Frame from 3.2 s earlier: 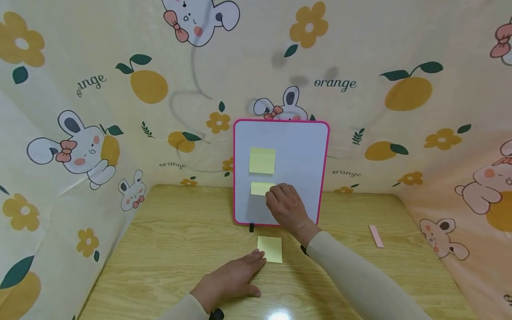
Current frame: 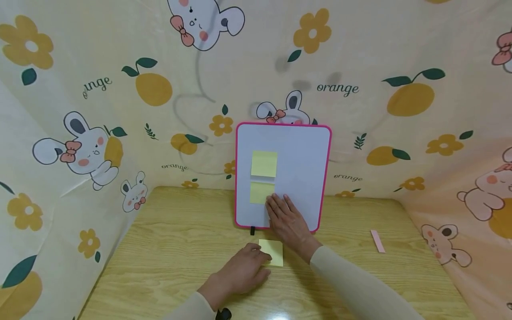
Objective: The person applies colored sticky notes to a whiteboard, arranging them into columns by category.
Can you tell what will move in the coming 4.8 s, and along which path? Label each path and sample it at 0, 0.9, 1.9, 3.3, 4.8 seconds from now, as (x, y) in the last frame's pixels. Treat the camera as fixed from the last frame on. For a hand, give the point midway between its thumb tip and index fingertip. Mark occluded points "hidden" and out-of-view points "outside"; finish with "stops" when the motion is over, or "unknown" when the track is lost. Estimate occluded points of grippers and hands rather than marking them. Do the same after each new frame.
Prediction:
left hand: (274, 264) (262, 199) (260, 198) (263, 198) (257, 212)
right hand: (273, 211) (273, 214) (274, 200) (274, 203) (275, 213)

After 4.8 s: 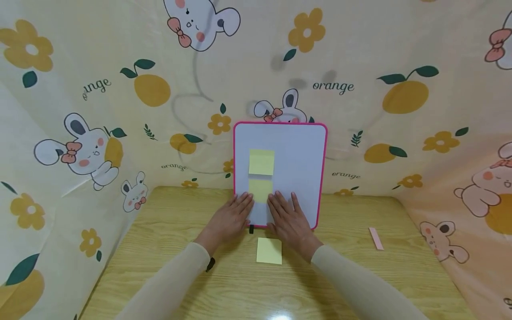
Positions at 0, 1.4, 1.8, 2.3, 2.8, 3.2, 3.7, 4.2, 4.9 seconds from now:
yellow sticky note pad: (270, 251) (270, 251) (271, 250) (271, 250) (266, 245) (257, 244) (251, 244) stops
left hand: (256, 210) (258, 231) (271, 251) (277, 267) (271, 263) (263, 261) (255, 261) (255, 262) (260, 260)
right hand: (273, 212) (287, 230) (288, 247) (285, 259) (279, 256) (271, 256) unknown

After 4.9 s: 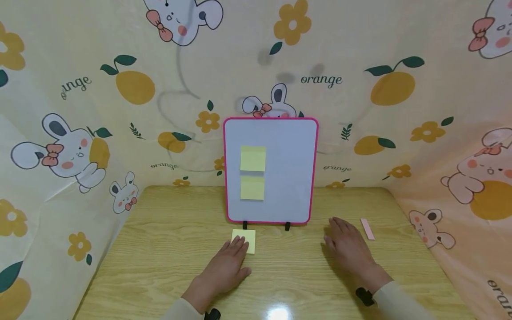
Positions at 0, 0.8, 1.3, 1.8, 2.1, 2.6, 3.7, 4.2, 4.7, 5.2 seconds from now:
narrow pink sticky note pad: (367, 228) (367, 227) (363, 228) (348, 231) (340, 230) (330, 233) (294, 241) (286, 244) (285, 247) (283, 249)
right hand: (333, 229) (366, 235) (362, 238) (347, 241) (340, 241) (330, 245) (295, 254) (287, 257) (292, 255) (290, 259)

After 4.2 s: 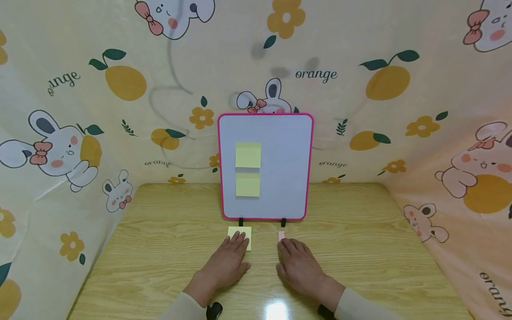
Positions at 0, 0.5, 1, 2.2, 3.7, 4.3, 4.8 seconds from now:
left hand: (254, 251) (271, 250) (281, 253) unknown
right hand: (283, 253) (288, 251) (286, 255) (285, 256) (288, 246) stops

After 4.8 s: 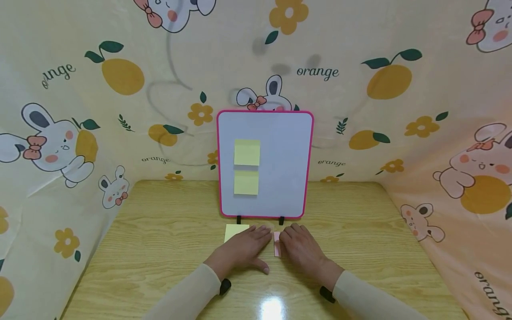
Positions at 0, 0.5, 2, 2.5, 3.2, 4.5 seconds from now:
pink sticky note strip: hidden (278, 239) (279, 230) (280, 225) (284, 201) (283, 150)
left hand: (276, 252) (277, 264) (280, 268) unknown
right hand: (287, 241) (286, 240) (287, 225) (289, 219) (293, 202) (292, 153)

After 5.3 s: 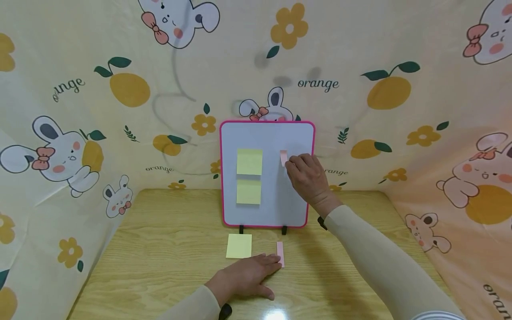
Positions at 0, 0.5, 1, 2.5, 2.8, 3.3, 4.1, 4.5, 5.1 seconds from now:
left hand: (283, 280) (283, 280) (283, 280) (284, 276) (283, 274) (282, 257) (283, 173) (285, 168) (284, 166)
right hand: (293, 165) (293, 167) (291, 169) (287, 174) (288, 176) (288, 175) (287, 176) (287, 178) (287, 183)

